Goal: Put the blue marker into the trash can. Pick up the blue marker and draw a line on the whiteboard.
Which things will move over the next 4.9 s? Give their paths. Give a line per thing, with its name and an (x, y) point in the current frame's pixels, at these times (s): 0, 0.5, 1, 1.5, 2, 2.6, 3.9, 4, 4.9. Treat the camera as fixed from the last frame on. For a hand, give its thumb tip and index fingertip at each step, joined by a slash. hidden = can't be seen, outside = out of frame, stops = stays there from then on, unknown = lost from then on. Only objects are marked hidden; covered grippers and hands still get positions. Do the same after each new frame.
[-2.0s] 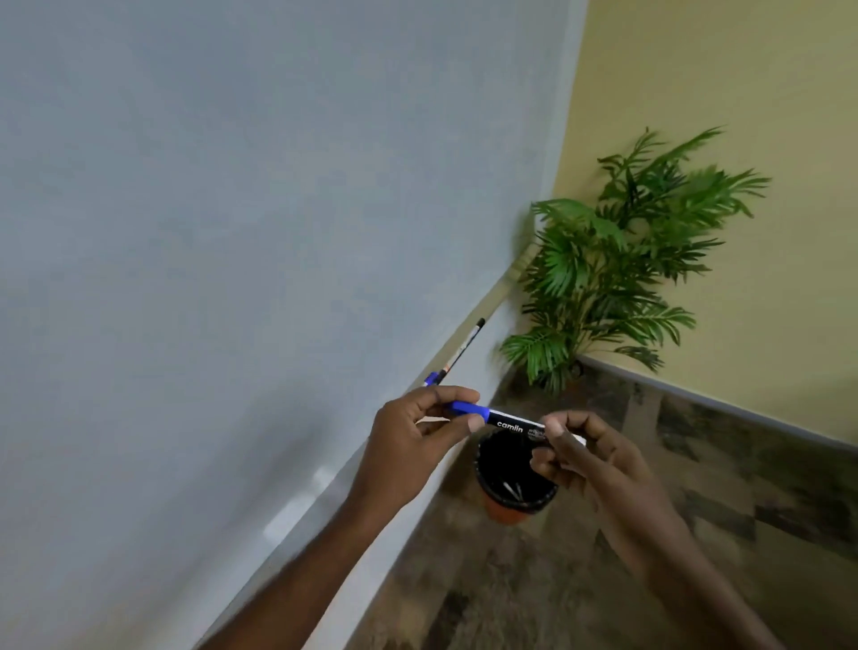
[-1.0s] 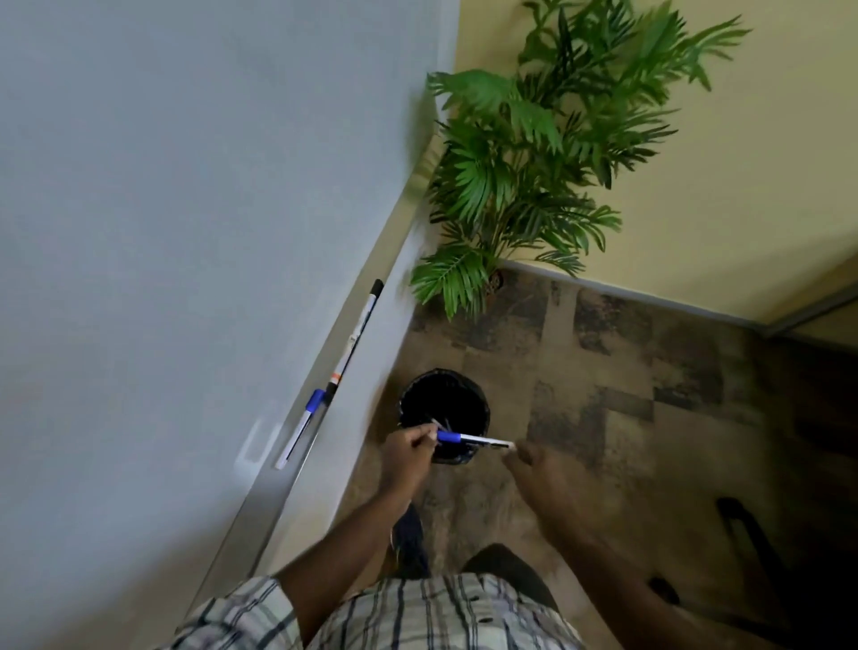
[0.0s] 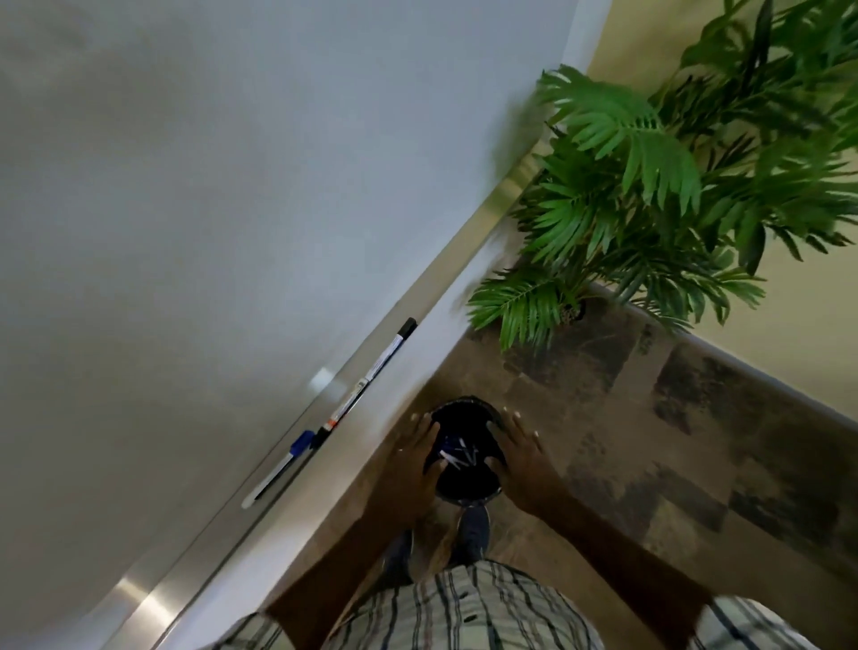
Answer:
blue-capped whiteboard marker: (279, 468) (279, 468) (263, 480) (248, 491) (232, 504) (135, 615) hidden hidden hidden
left hand: (447, 454)/(434, 422) (355, 484)/(341, 439) (277, 513)/(276, 470) (270, 531)/(260, 503) (238, 563)/(163, 571) outside unknown
right hand: (485, 451)/(492, 421) (391, 459)/(393, 422) (292, 484)/(277, 449) (294, 485)/(271, 491) (270, 488)/(229, 497) (131, 642)/(127, 633) unknown

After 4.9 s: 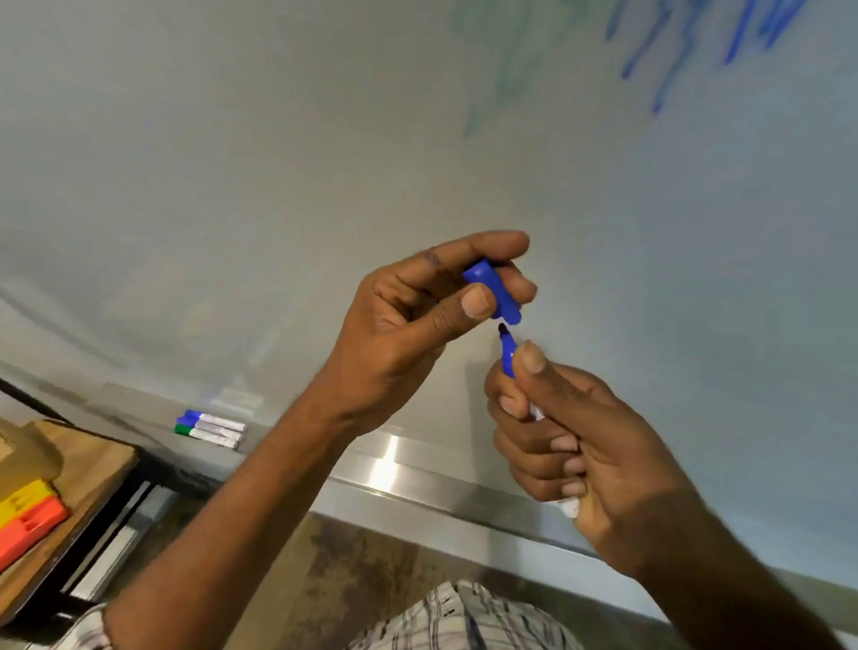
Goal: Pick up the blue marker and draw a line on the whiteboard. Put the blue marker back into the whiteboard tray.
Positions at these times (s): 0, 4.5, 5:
blue-capped whiteboard marker: (536, 414) (847, 271) outside
left hand: (485, 275)/(519, 232) (528, 33)/outside (659, 156)/(682, 78)
right hand: (521, 356)/(509, 422) (511, 379)/(607, 289) unknown

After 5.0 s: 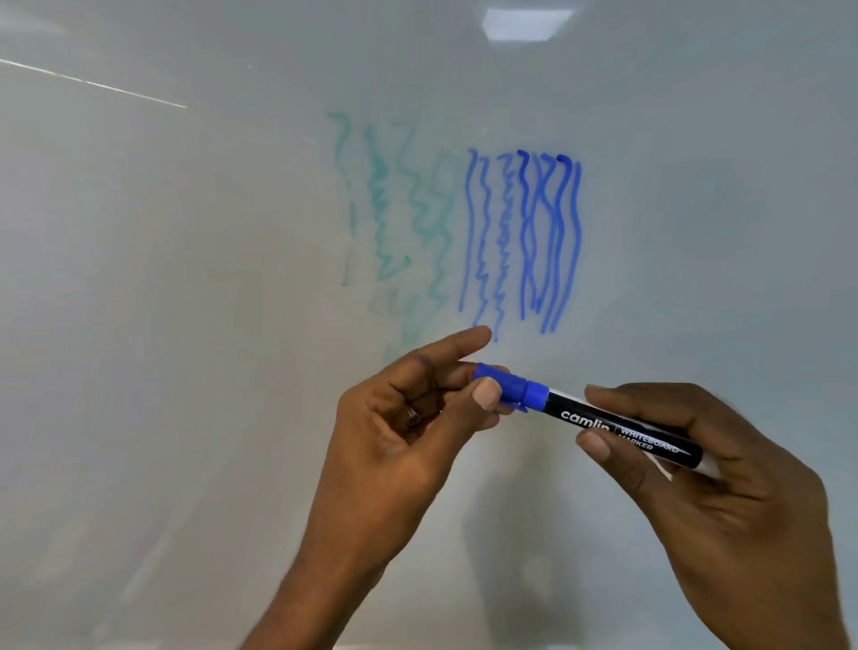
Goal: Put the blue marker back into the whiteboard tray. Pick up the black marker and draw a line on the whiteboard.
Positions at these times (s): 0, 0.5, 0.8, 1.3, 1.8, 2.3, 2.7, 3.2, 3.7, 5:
blue-capped whiteboard marker: (598, 421) (665, 473) (560, 514) outside outside outside stops
left hand: (496, 395)/(497, 354) (582, 464)/(589, 431) (485, 536)/(484, 506) outside outside outside outside outside outside outside

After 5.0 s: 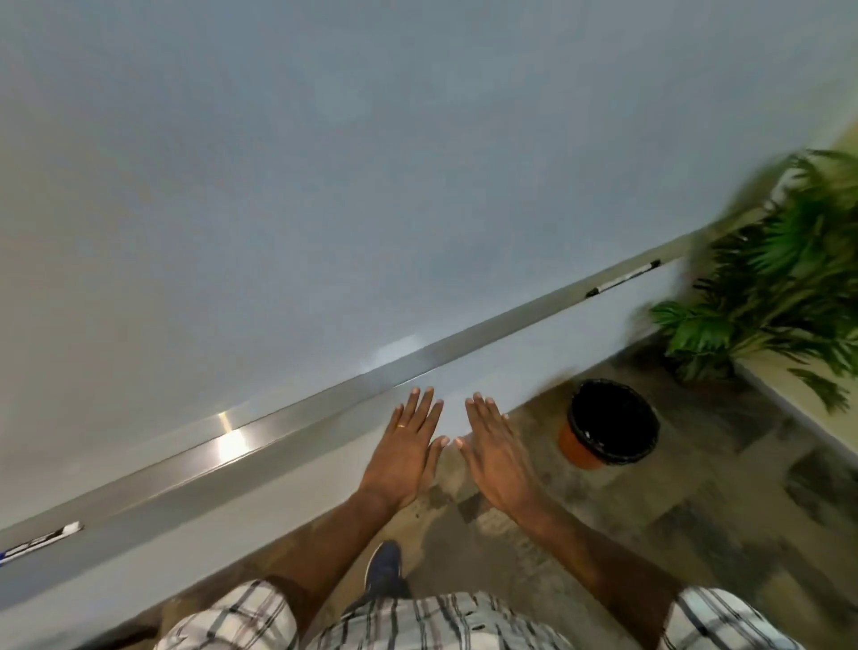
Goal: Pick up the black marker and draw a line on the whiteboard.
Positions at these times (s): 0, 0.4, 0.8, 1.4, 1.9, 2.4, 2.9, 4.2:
black marker with white and orange barrel: (605, 287) (605, 287) (605, 287) (605, 287) (600, 292) (597, 296) (602, 258) (417, 228)
left hand: (450, 433)/(444, 394) (531, 373)/(529, 344) (570, 329)/(574, 302) (620, 274)/(607, 284) (600, 319)/(600, 302) (597, 291)/(595, 285) (589, 266)/(590, 259) (387, 241)/(361, 218)
right hand: (460, 436)/(476, 397) (535, 381)/(551, 356) (583, 331)/(599, 315) (631, 265)/(623, 266) (619, 305)/(604, 289) (614, 295)/(605, 287) (612, 251)/(608, 239) (410, 209)/(381, 229)

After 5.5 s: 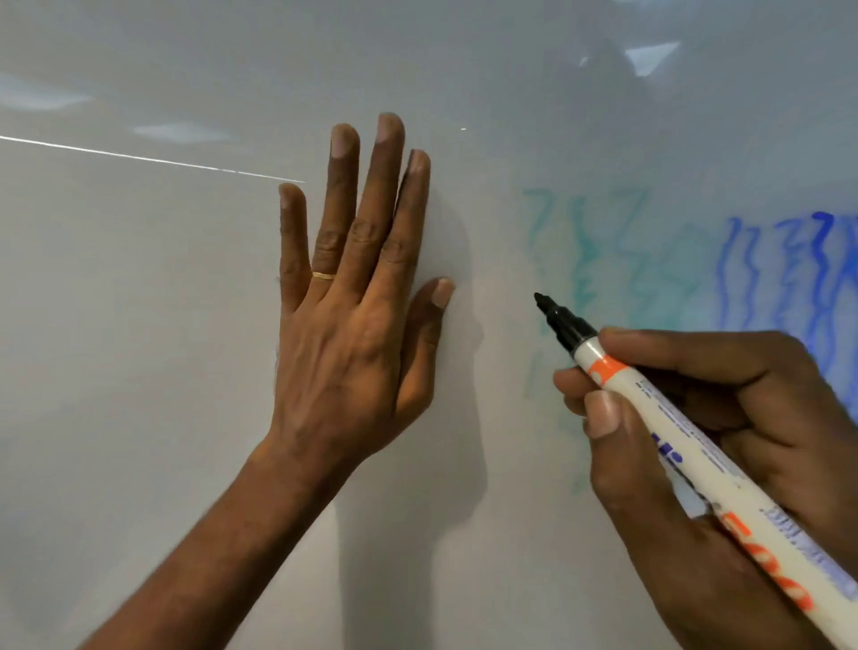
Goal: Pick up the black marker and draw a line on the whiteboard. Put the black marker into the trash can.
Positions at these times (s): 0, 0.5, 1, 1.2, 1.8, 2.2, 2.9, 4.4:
black marker with white and orange barrel: (711, 469) (577, 371) (532, 574) (552, 520) (548, 352) (573, 550) (523, 405) outside
left hand: (424, 267)/(393, 163) (427, 268)/(408, 157) (413, 273)/(401, 166) (416, 280)/(398, 166) (402, 270)/(374, 164) (405, 283)/(376, 170) (403, 296)/(374, 188) outside
right hand: (603, 394)/(616, 336) (493, 309)/(508, 273) (490, 484)/(493, 457) (475, 453)/(477, 406) (489, 346)/(500, 260) (521, 548)/(527, 466) (465, 379)/(488, 365) unknown

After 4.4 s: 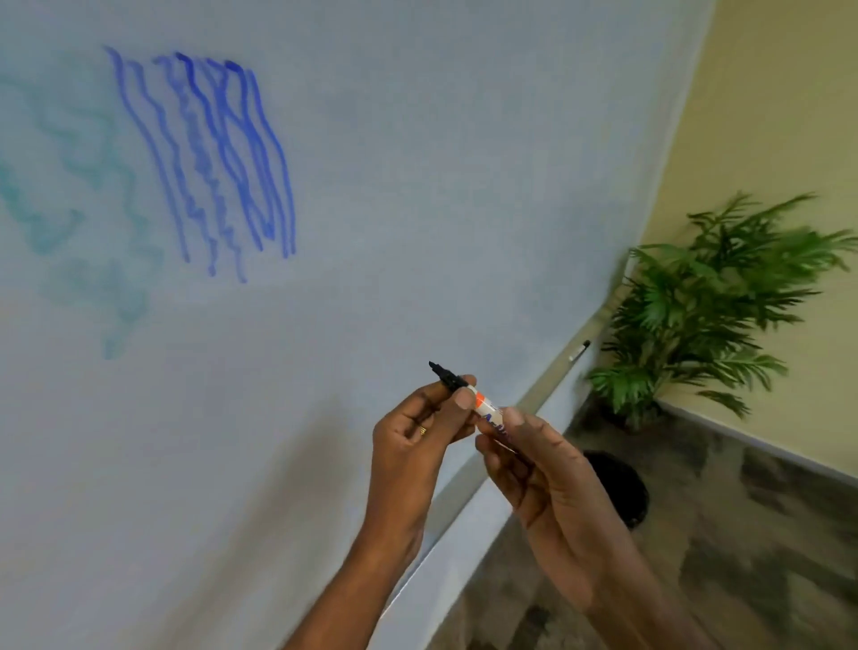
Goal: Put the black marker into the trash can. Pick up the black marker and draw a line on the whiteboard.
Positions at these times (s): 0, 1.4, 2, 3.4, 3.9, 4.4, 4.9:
black marker with white and orange barrel: (485, 409) (676, 421) (648, 410) hidden hidden hidden hidden
black-capped marker with white barrel: (578, 352) (578, 352) (578, 352) (578, 352) (569, 361) (590, 352) (612, 374)
left hand: (470, 398)/(476, 379) (662, 411)/(664, 410) (628, 387)/(622, 408) (585, 366)/(569, 350) (587, 371)/(566, 353) (610, 363)/(591, 359) (636, 390)/(623, 392)
right hand: (509, 420)/(489, 415) (710, 427)/(710, 420) (690, 406)/(689, 399) (584, 349)/(572, 352) (582, 351)/(569, 350) (597, 340)/(594, 342) (622, 366)/(608, 363)

